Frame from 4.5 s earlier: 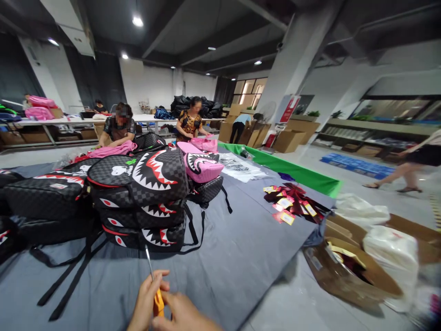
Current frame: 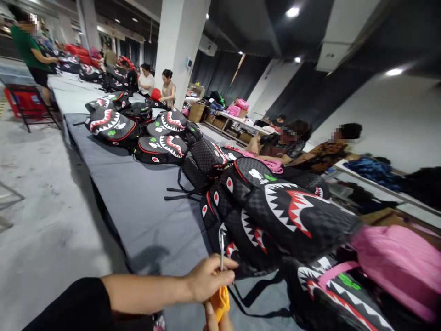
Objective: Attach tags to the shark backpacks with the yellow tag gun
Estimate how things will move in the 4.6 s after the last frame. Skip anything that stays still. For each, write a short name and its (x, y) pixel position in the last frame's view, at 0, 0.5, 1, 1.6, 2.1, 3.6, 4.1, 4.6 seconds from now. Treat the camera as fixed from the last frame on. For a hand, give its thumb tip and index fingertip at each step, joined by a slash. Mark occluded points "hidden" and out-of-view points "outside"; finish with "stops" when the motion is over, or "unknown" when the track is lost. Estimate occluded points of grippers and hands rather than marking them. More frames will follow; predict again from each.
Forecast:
yellow tag gun: (220, 300) (160, 214) (171, 189) (152, 185) (161, 179) (151, 185) (143, 189) (154, 167)
black checkered shark backpack: (160, 148) (160, 148) (160, 148) (160, 148) (160, 148) hidden (131, 188) (142, 176)

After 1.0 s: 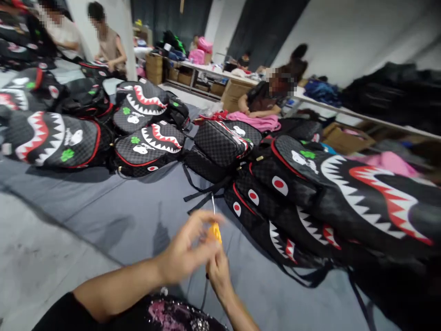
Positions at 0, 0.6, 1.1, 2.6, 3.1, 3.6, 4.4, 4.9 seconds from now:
yellow tag gun: (215, 235) (176, 230) (188, 219) (187, 247) (171, 247) (171, 208) (141, 180) (148, 209)
black checkered shark backpack: (148, 150) (148, 150) (148, 150) hidden (139, 232) (146, 210) (148, 210) (150, 212)
left hand: (216, 246)/(213, 222) (184, 207)/(184, 213) (191, 193)/(193, 199) unknown
right hand: (202, 246)/(198, 237) (230, 194)/(230, 194) (219, 199)/(220, 195) (184, 252)/(176, 255) (166, 250)/(169, 244) (170, 206)/(168, 215) (131, 188)/(139, 200) (147, 208)/(151, 218)

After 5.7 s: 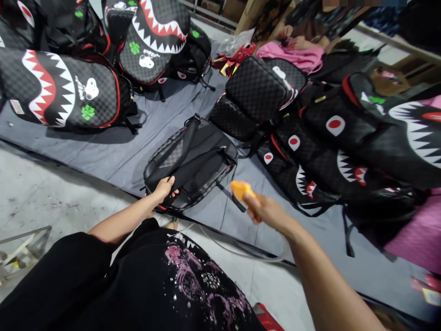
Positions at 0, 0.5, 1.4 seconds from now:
yellow tag gun: (241, 191) (243, 184) (193, 214)
left hand: (175, 176)/(178, 181) (193, 192)/(193, 178) (168, 156)/(177, 172)
right hand: (242, 195)/(245, 209) (239, 188)/(240, 200) (189, 219)/(193, 216)

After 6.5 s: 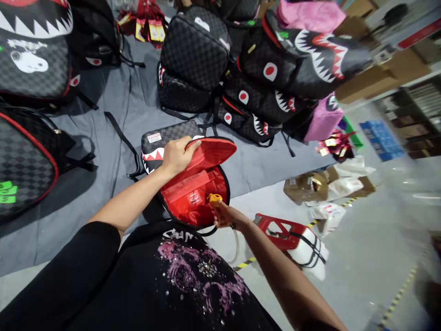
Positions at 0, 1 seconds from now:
left hand: (199, 142)/(190, 153) (208, 141)/(195, 148)
right hand: (214, 199)/(208, 210) (216, 196)/(216, 205)

